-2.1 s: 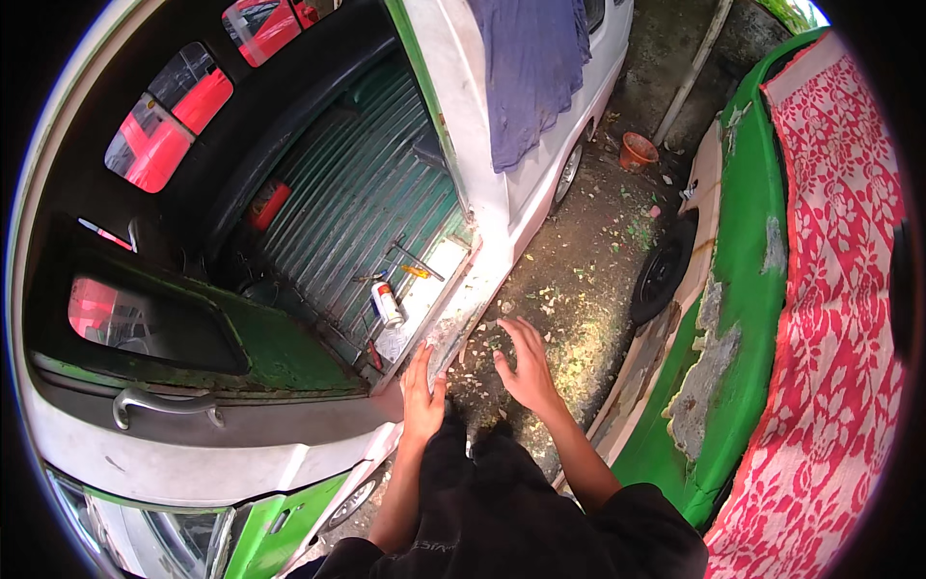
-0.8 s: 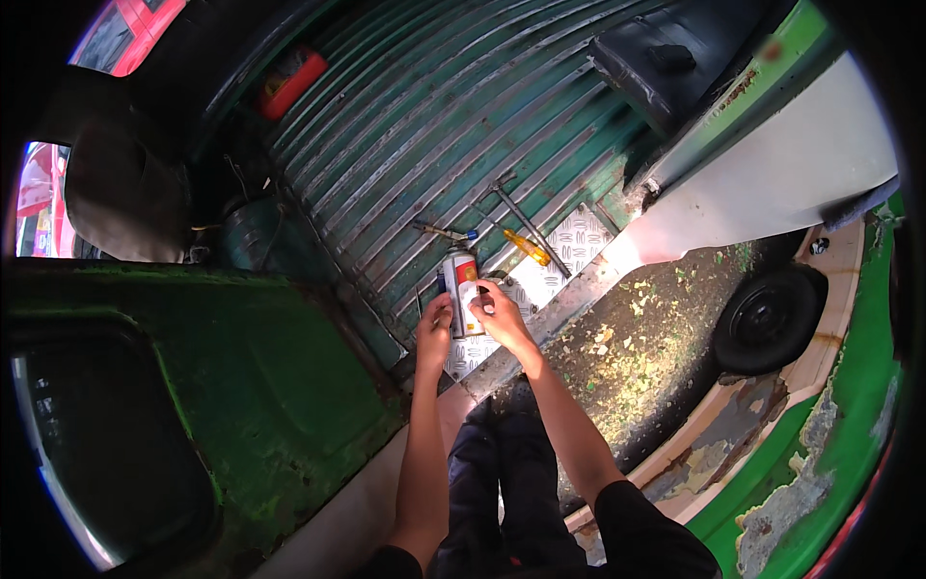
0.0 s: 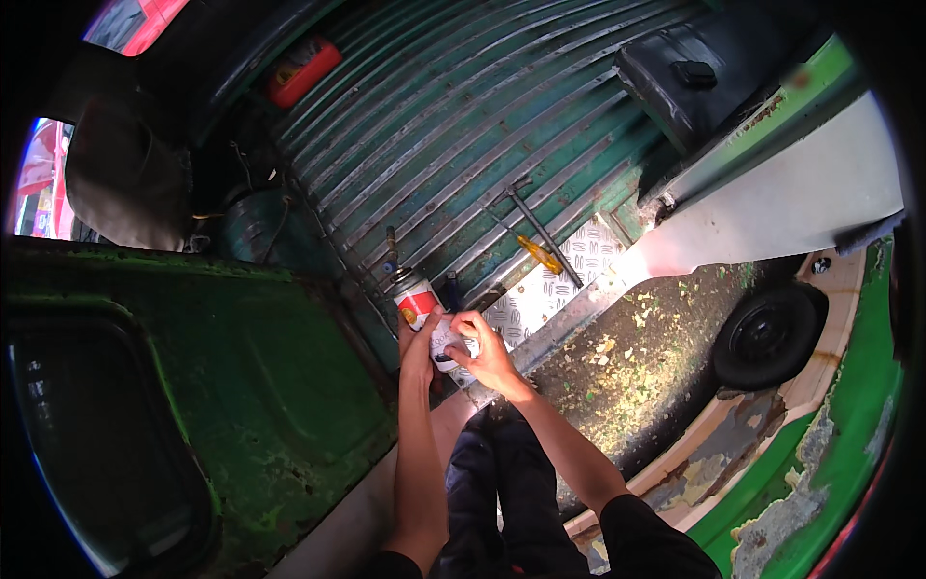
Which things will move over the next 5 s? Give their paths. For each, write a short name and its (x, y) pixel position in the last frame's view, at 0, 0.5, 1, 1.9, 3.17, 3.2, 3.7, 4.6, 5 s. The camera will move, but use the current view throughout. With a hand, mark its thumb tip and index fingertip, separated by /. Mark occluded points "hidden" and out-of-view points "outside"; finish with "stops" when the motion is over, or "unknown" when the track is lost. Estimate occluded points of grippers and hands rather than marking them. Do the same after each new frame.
red and white gas canister with torch head: (424, 311) (395, 331) (437, 347) (767, 436) (851, 266) (851, 263) (853, 232) (858, 195) (861, 200)
dark blue lighter: (451, 288) (452, 283) (549, 323) (798, 490) (875, 305) (875, 301) (872, 261) (877, 220) (879, 223)
left hand: (435, 310)/(419, 298) (416, 337)/(391, 315) (457, 360)/(442, 333) (755, 460)/(777, 415) (845, 281)/(853, 253) (845, 278)/(852, 250) (849, 244)/(852, 220) (854, 206)/(857, 188) (857, 207)/(860, 191)
right hand: (447, 348)/(456, 323) (453, 291)/(461, 275) (547, 320)/(543, 314) (796, 472)/(787, 488) (875, 288)/(866, 290) (874, 285)/(865, 288) (872, 249)/(864, 256) (876, 211)/(871, 219) (878, 215)/(874, 222)

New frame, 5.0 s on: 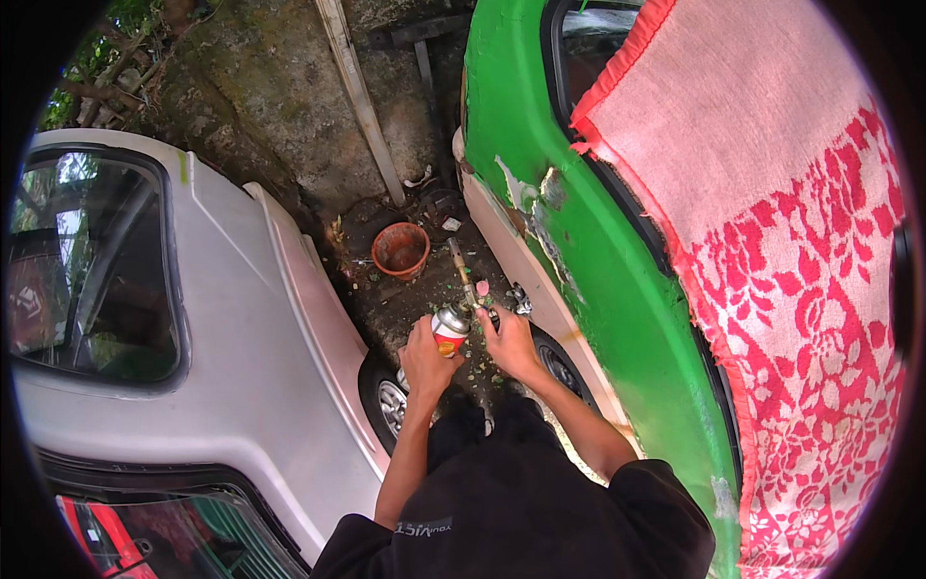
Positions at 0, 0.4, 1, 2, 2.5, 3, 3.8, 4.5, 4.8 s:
red and white gas canister with torch head: (447, 337) (453, 327) (450, 319) (448, 316) (445, 309) (444, 313) (445, 318) (443, 325) (439, 326)
dark blue lighter: (493, 320) (503, 308) (498, 299) (489, 291) (493, 284) (492, 286) (489, 292) (482, 299) (482, 301)
left hand: (458, 355)/(432, 319) (463, 346)/(437, 309) (461, 339)/(434, 299) (460, 338)/(431, 299) (455, 326)/(428, 294) (450, 327)/(429, 305) (455, 334)/(431, 310) (455, 341)/(428, 314) (451, 341)/(423, 316)
right hand: (479, 310)/(488, 320) (486, 299)/(494, 314) (480, 291)/(488, 306) (478, 289)/(490, 291) (478, 269)/(477, 292) (475, 271)/(475, 299) (473, 284)/(483, 297) (466, 291)/(478, 301) (463, 289)/(473, 309)

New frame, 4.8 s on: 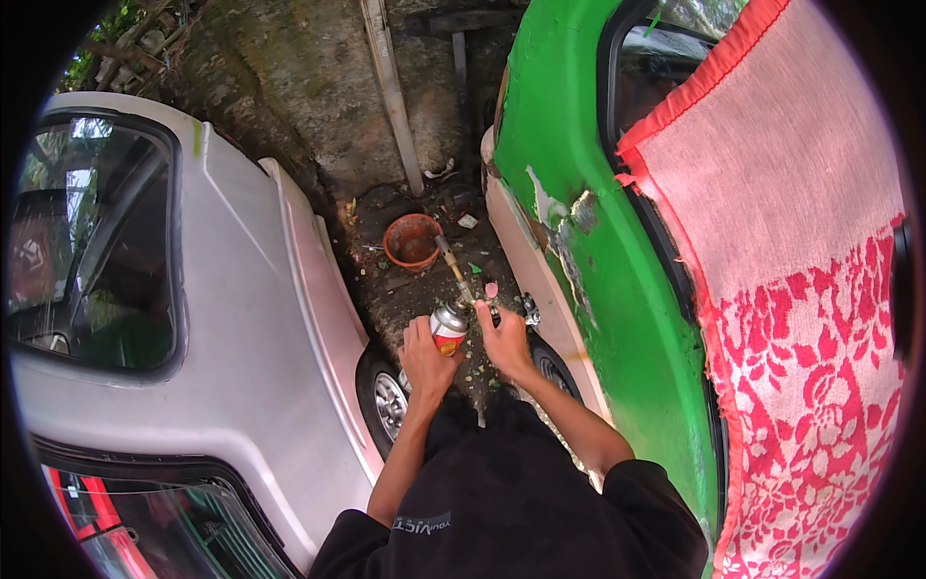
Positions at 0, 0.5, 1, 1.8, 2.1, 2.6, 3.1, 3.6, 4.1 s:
red and white gas canister with torch head: (447, 334) (440, 335) (423, 358) (420, 366) (417, 364) (423, 363) (421, 366) (422, 368) hidden
dark blue lighter: (495, 316) (498, 307) (474, 283) (454, 274) (482, 310) (470, 283) (466, 281) (467, 286) (474, 287)
left hand: (458, 350)/(432, 323) (455, 351)/(431, 324) (443, 368)/(425, 341) (440, 381)/(424, 349) (438, 378)/(421, 348) (443, 379)/(429, 348) (439, 384)/(424, 351) (440, 386)/(428, 353) unknown
right hand: (477, 302)/(484, 322) (487, 301)/(491, 308) (478, 264)/(474, 293) (459, 255)/(451, 279) (487, 282)/(474, 307) (474, 267)/(468, 294) (471, 265)/(462, 287) (474, 269)/(462, 289) (477, 270)/(468, 292)

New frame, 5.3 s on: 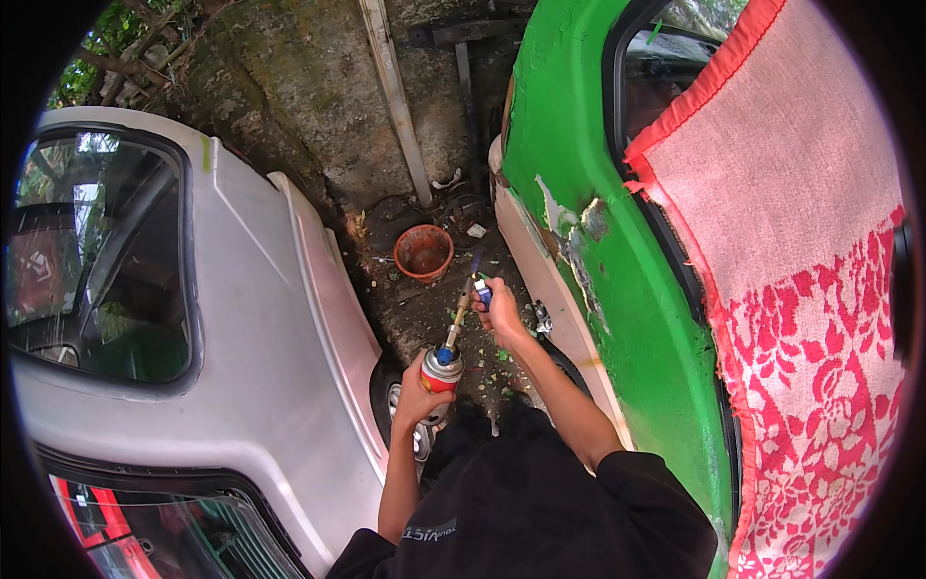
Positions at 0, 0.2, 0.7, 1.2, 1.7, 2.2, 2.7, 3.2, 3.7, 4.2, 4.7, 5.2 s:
red and white gas canister with torch head: (440, 378) (435, 371) (434, 345) (435, 342) (433, 343) (432, 345) (430, 349) (438, 377) stops
dark blue lighter: (483, 292) (491, 300) (483, 326) (484, 322) (478, 325) (477, 326) (487, 319) (493, 287) (483, 288) stops
left hand: (457, 394)/(443, 362) (452, 385)/(437, 357) (450, 359)/(424, 331) (451, 358)/(424, 329) (448, 358)/(421, 329) (441, 357)/(420, 334) (447, 364)/(423, 338) (455, 390)/(439, 361) stops
right hand: (490, 278)/(479, 299) (491, 284)/(487, 305) (462, 317)/(476, 334) (465, 315)/(476, 340) (459, 319)/(472, 330) (458, 323)/(472, 330) (477, 307)/(483, 329) (498, 268)/(490, 297) (491, 272)/(482, 298) stops

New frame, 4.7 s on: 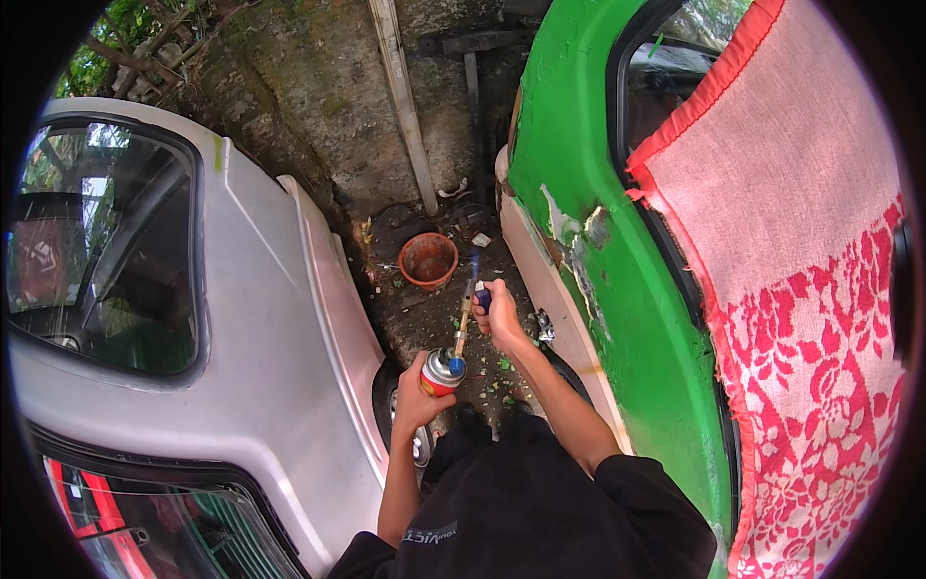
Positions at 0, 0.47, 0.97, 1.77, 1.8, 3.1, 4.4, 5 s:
red and white gas canister with torch head: (440, 379) (438, 378) (442, 351) (482, 351) (485, 352) (516, 333) (464, 348) (447, 350)
dark blue lighter: (483, 297) (488, 296) (512, 323) (568, 364) (572, 364) (591, 339) (512, 332) (493, 328)
left hand: (455, 395)/(439, 366) (452, 393)/(439, 364) (455, 366)/(435, 339) (496, 370)/(491, 340) (498, 370)/(495, 339) (533, 350)/(526, 321) (477, 364)/(454, 335) (462, 366)/(435, 337)
right hand: (488, 281)/(479, 302) (495, 281)/(482, 303) (493, 315)/(497, 329) (568, 355)/(570, 350) (574, 357)/(575, 351) (595, 338)/(588, 340) (497, 325)/(510, 339) (477, 324)/(484, 342)

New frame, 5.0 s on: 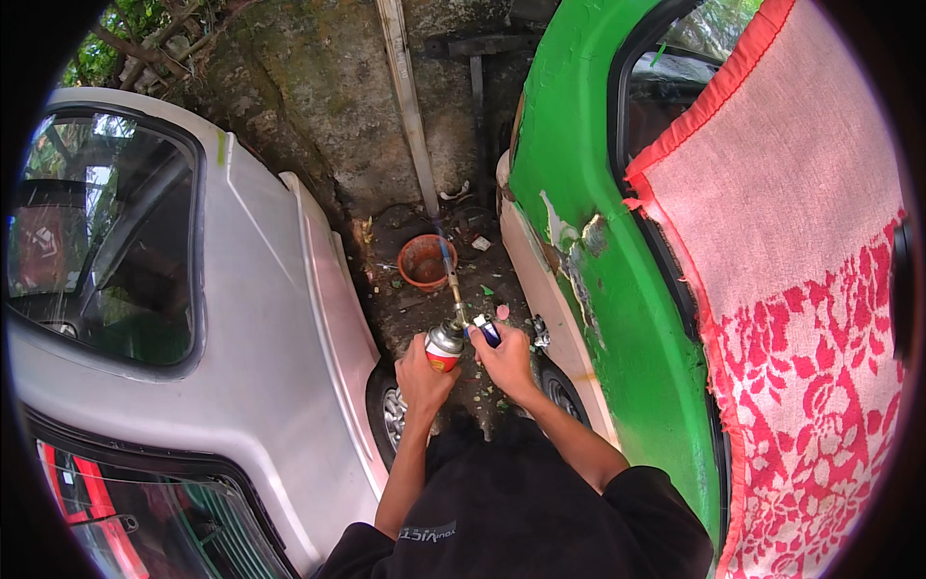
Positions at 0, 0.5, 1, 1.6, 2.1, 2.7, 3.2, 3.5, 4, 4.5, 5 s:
red and white gas canister with torch head: (441, 352) (444, 351) (444, 349) (442, 349) (461, 350) (505, 339) (504, 332) (507, 329) (508, 323) stops
dark blue lighter: (488, 331) (493, 330) (494, 330) (494, 329) (573, 332) (601, 349) (599, 340) (599, 340) (602, 341) (600, 338) (595, 345)
left hand: (455, 368)/(430, 339) (454, 365)/(432, 338) (455, 365)/(432, 338) (456, 364)/(431, 337) (482, 364)/(471, 337) (518, 353)/(517, 331) (524, 343)/(515, 313) (527, 340)/(523, 316) (528, 336)/(523, 312) stops
right hand: (472, 328)/(478, 346) (475, 327)/(477, 345) (477, 324)/(475, 343) (476, 324)/(475, 343) (564, 324)/(553, 340) (598, 343)/(585, 355) (598, 340)/(584, 344) (598, 341)/(587, 335) (599, 343)/(590, 331) (598, 340)/(584, 340) (594, 345)/(578, 350)

